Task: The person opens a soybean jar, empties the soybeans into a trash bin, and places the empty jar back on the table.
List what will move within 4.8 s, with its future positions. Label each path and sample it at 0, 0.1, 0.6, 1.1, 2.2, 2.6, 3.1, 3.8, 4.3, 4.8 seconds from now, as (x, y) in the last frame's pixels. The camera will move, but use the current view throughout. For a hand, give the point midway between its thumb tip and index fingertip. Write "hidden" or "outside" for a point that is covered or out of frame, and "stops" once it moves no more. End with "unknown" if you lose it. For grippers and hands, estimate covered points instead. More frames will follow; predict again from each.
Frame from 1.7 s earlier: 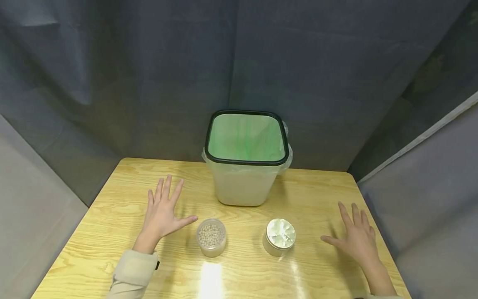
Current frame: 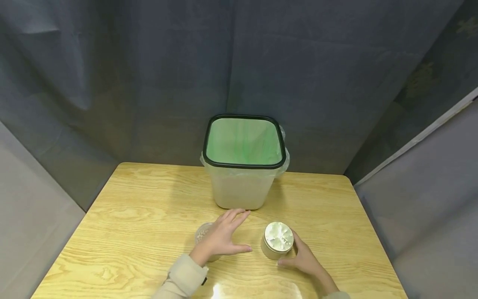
clear jar of soybeans: (276, 246) (276, 246) (277, 246) (282, 243) (285, 233) (283, 231) (281, 231) (279, 232) (277, 231) (285, 232)
round gold metal jar lid: (279, 237) (279, 237) (279, 236) (282, 232) (274, 229) (271, 227) (269, 227) (267, 228) (266, 225) (274, 230)
left hand: (258, 227) (259, 228) (265, 228) (273, 222) (285, 229) (283, 227) (281, 227) (280, 229) (279, 223) (280, 229)
right hand: (287, 241) (286, 240) (283, 239) (287, 236) (286, 231) (284, 229) (282, 228) (281, 231) (281, 228) (286, 228)

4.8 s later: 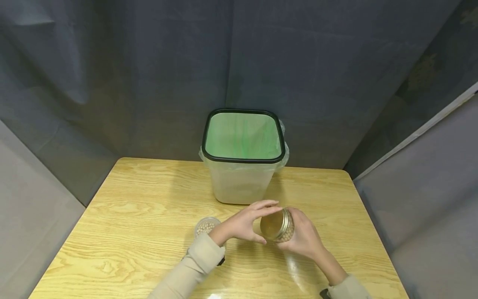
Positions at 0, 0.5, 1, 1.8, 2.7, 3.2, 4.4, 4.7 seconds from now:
left hand: (279, 224) (282, 221) (284, 217) (284, 214) (284, 215) (283, 223) (284, 224) (283, 215)

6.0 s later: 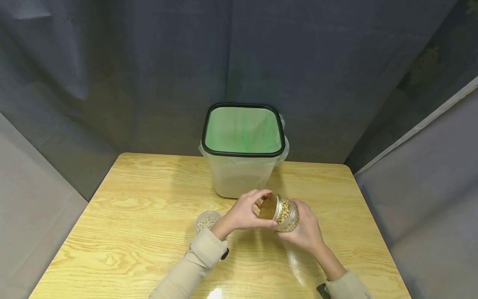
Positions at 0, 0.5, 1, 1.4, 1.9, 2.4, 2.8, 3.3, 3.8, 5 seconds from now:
clear jar of soybeans: (285, 216) (284, 219) (284, 219) (284, 219) (283, 217) (290, 218) (300, 217) (311, 215) (318, 210) (321, 199)
round gold metal jar lid: (270, 208) (276, 211) (279, 210) (275, 206) (268, 200) (260, 203) (260, 208) (263, 219) (263, 227) (258, 232)
left hand: (280, 205) (286, 209) (289, 211) (285, 203) (276, 197) (268, 198) (271, 205) (273, 214) (272, 223) (269, 204)
right hand: (288, 214) (285, 215) (285, 215) (285, 215) (286, 215) (294, 217) (304, 215) (315, 214) (322, 209) (323, 198)

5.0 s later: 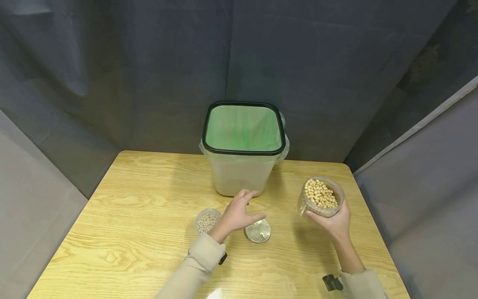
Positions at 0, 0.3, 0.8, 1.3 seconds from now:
left hand: (269, 202) (261, 195) (236, 178) (211, 140)

